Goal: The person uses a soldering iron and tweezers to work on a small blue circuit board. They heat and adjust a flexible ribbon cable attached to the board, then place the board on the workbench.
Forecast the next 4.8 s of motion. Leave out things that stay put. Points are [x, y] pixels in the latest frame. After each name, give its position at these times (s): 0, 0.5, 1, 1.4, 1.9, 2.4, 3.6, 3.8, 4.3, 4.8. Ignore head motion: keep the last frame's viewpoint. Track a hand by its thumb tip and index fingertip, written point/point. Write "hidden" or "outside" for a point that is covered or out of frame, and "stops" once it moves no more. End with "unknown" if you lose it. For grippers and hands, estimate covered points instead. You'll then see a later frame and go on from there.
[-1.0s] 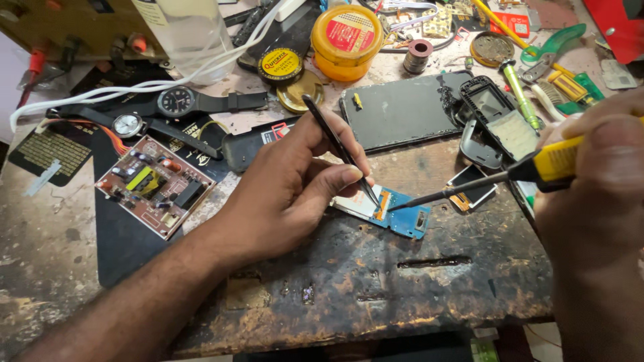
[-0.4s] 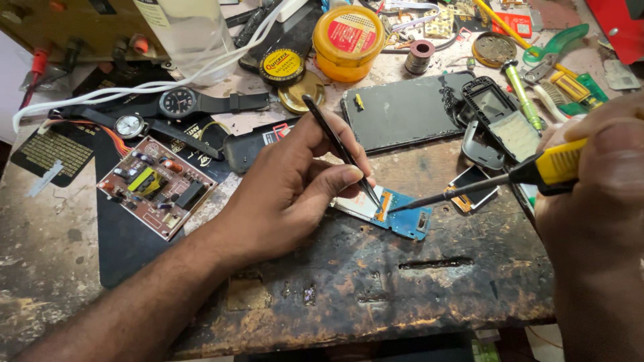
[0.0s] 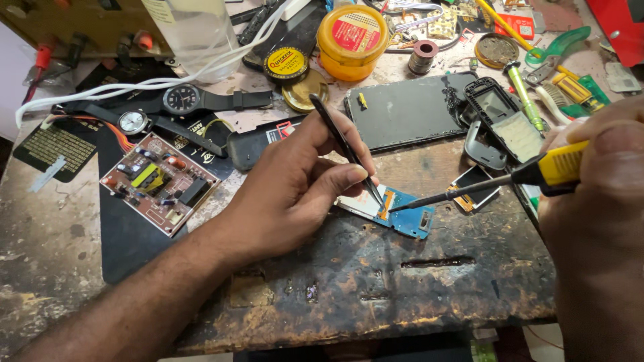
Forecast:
yellow and black soldering iron: [535, 171] [533, 167] [542, 174] [547, 171] [544, 173] [547, 176] [543, 181] [541, 183] [548, 189] [550, 194]
left hand: [354, 171]/[357, 146] [355, 171]/[361, 146] [357, 174]/[365, 150] [361, 173]/[367, 150] [360, 174]/[366, 149] [360, 175]/[365, 150] [359, 179]/[364, 153] stops
right hand: [566, 141]/[582, 152] [565, 132]/[582, 144] [561, 142]/[579, 152] [562, 138]/[582, 149] [560, 140]/[580, 150] [555, 144]/[577, 155] [553, 147]/[572, 158] [555, 150]/[571, 161] [553, 154]/[572, 166] [551, 170]/[571, 175]

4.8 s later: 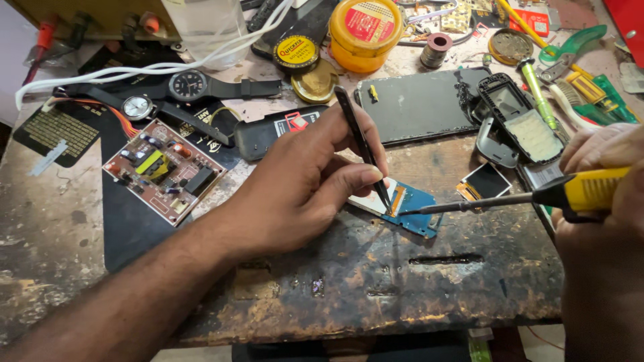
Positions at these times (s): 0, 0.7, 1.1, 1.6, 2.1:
yellow and black soldering iron: [560, 194] [556, 203] [556, 214] [559, 216] [555, 220]
right hand: [561, 171]/[583, 176] [553, 172]/[593, 182] [538, 189]/[590, 198] [540, 196]/[593, 207] [548, 196]/[589, 205]

